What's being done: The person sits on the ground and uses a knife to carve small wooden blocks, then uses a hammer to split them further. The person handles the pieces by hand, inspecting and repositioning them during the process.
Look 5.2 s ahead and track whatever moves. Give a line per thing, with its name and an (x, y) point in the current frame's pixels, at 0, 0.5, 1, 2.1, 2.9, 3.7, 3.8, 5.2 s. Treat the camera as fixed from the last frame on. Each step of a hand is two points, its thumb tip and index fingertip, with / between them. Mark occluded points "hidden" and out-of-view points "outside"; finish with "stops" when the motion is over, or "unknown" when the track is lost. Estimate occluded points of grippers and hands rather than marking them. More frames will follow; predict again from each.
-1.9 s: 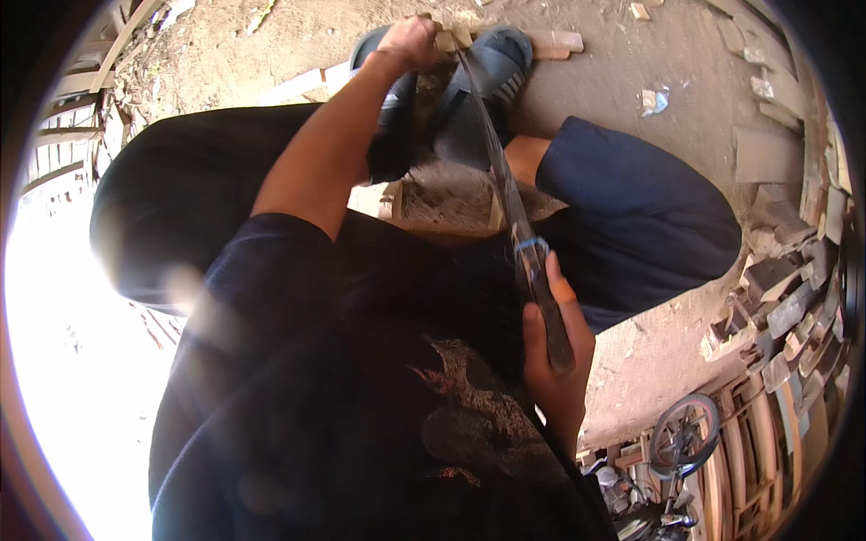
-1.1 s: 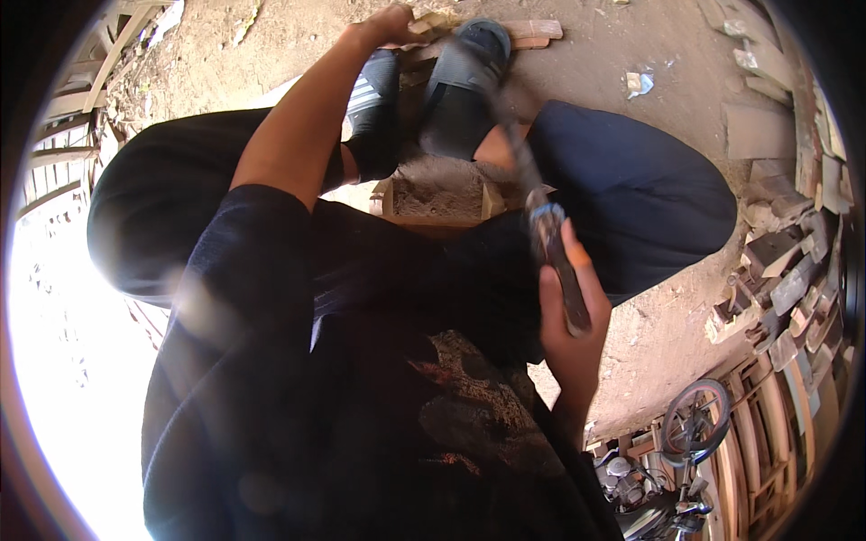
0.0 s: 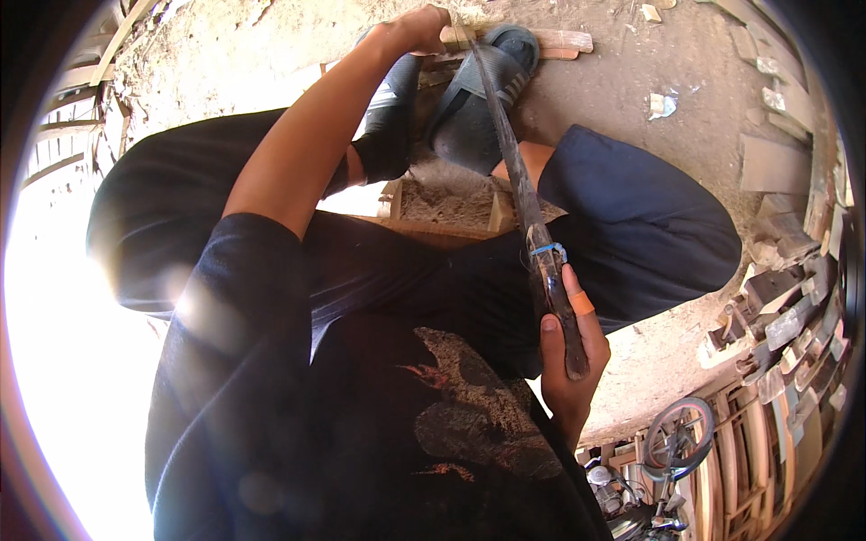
hand saw with dark handle: (522, 192) (506, 202) (492, 189) (500, 204) (502, 163) (506, 215) (504, 215) (481, 202)
left hand: (459, 52)/(451, 39) (455, 50)/(438, 32) (444, 47)/(435, 30) (448, 44)/(433, 26) (446, 42)/(430, 23) (439, 50)/(437, 33) (438, 48)/(437, 31) (445, 51)/(434, 36)
right hand: (550, 316)/(571, 267) (521, 329)/(543, 276) (510, 303)/(535, 252) (502, 325)/(524, 280) (504, 278)/(527, 227) (514, 328)/(541, 278) (514, 330)/(539, 279) (489, 300)/(516, 245)

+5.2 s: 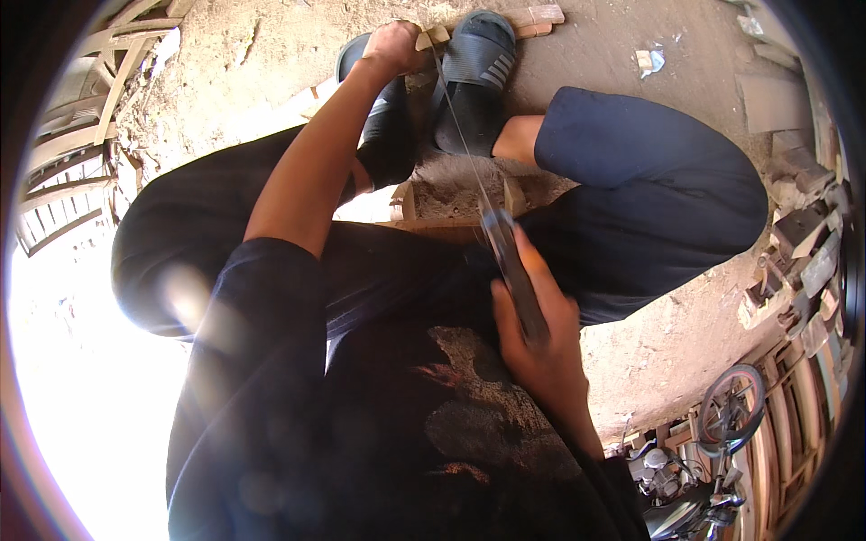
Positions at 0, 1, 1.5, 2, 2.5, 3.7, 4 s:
hand saw with dark handle: (479, 183) (490, 147) (496, 168) (492, 150) (499, 155) (489, 132) (487, 140)
right hand: (503, 279)/(521, 220) (520, 275)/(533, 227) (538, 308)/(548, 260) (527, 272)/(535, 218) (535, 268)/(551, 214) (519, 258)/(532, 204) (519, 264)/(528, 211)

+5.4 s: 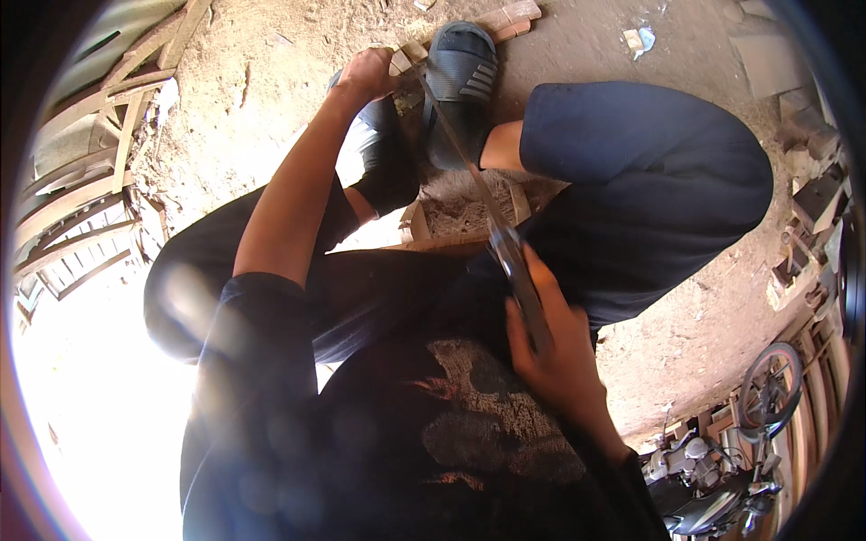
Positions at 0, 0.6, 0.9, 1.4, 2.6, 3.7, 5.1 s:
hand saw with dark handle: (480, 189) (476, 191) (464, 152) (467, 173) (503, 223) (465, 156) outside
small wooden block with saw cuts: (405, 58) (407, 59) (408, 58) (406, 56) (410, 62) (424, 58) (302, 102)
left hand: (404, 78)/(388, 63) (410, 83)/(390, 64) (409, 76)/(395, 58) (408, 77)/(393, 57) (406, 77)/(394, 59) (418, 77)/(406, 55) (308, 77)/(334, 119)
right hand: (509, 298)/(522, 246) (507, 293)/(519, 234) (503, 267)/(512, 213) (501, 274)/(506, 223) (534, 289)/(542, 232) (503, 251)/(512, 208) (572, 41)/(586, 20)

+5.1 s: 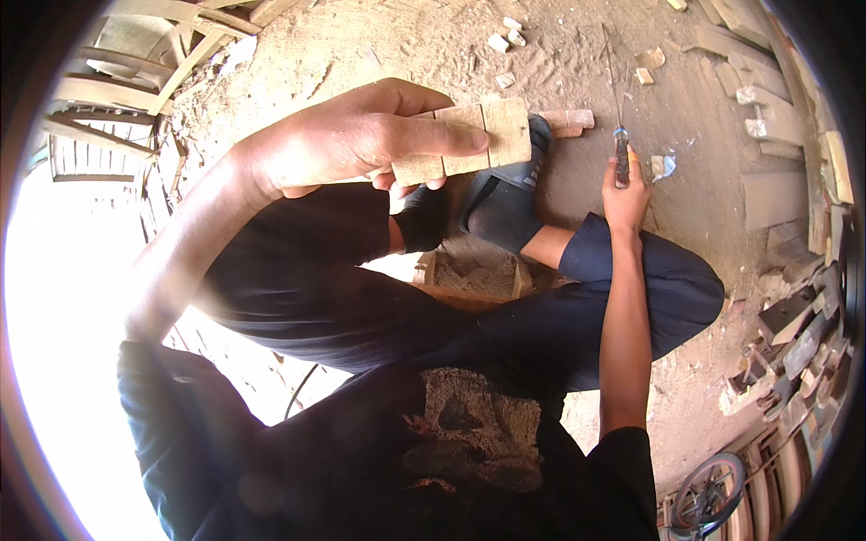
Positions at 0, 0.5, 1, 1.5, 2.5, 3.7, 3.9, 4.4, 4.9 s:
small wooden block with saw cuts: (463, 139) (466, 97) (465, 104) (473, 110) (461, 100) (458, 103) (469, 102) (481, 118) (513, 137)
left hand: (489, 130)/(469, 162) (482, 35)/(484, 107) (491, 64)/(479, 126) (479, 167)/(467, 113) (472, 148)/(450, 120) (474, 157)/(457, 100) (476, 156)/(449, 90) (485, 166)/(457, 129) (496, 178)/(479, 141)
right hand: (614, 159)/(631, 144) (585, 202)/(606, 159) (584, 203)/(606, 158) (583, 203)/(606, 158) (583, 202)/(607, 159) (581, 203)/(604, 160) (572, 177)/(589, 151) (540, 50)/(511, 76) (591, 78)/(533, 49)

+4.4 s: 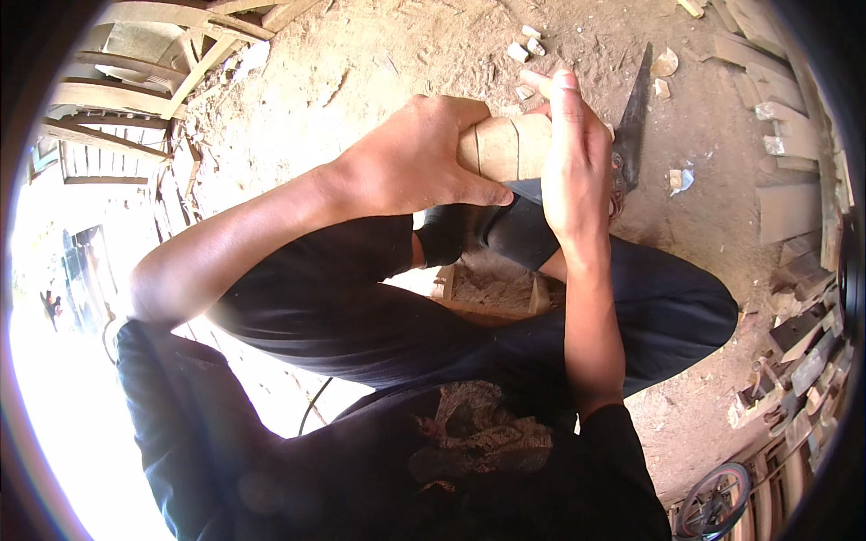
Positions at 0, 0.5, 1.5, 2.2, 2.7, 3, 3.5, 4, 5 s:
small wooden block with saw cuts: (501, 146) (535, 170) (564, 161) (556, 103) (536, 107) (537, 111) (537, 119) stops
left hand: (505, 197)/(476, 156) (517, 211)/(499, 171) (542, 201)/(525, 145) (536, 147)/(538, 63) (517, 163)/(542, 75) (523, 168)/(551, 76) (518, 145)/(553, 87) (515, 143)/(542, 92) (518, 125)/(534, 89)
right hand: (563, 76)/(530, 100) (616, 110)/(555, 75) (654, 146)/(624, 77) (580, 127)/(600, 54) (565, 132)/(544, 63) (554, 139)/(545, 62) (549, 153)/(546, 63) (539, 151)/(558, 62) (530, 161)/(581, 63)

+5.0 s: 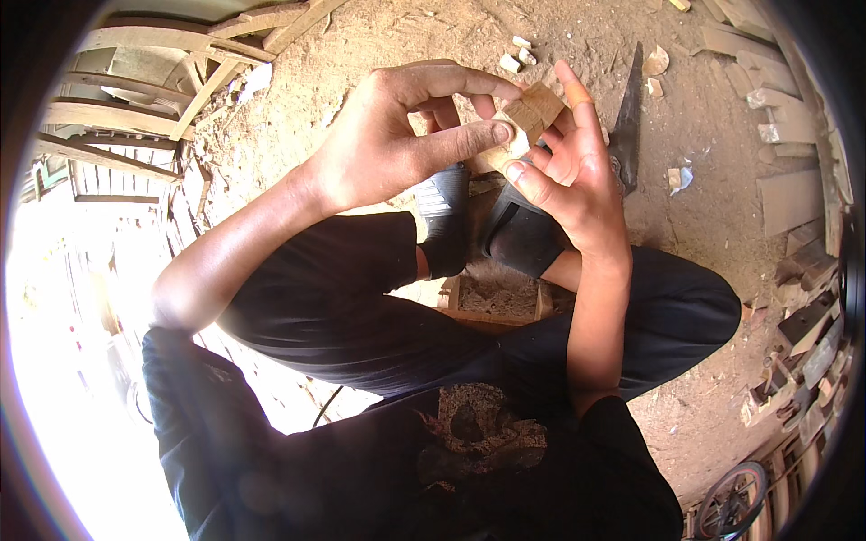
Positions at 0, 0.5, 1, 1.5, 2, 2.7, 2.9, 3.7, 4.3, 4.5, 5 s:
left hand: (496, 132)/(511, 96) (498, 132)/(499, 96) (497, 128)/(497, 102) (492, 143)/(510, 99) (490, 152)/(510, 101) (494, 155)/(513, 101) (497, 147)/(507, 100) (495, 163)/(490, 109) (479, 155)/(494, 111) (473, 153)/(493, 109) (472, 142)/(485, 108)
right hand: (511, 166)/(559, 65) (508, 162)/(554, 64) (513, 161)/(544, 72) (533, 150)/(540, 75) (535, 150)/(539, 75) (536, 150)/(539, 77) (527, 149)/(539, 80) (501, 176)/(565, 66) (505, 182)/(575, 61) (504, 186)/(587, 57) (491, 184)/(620, 50)

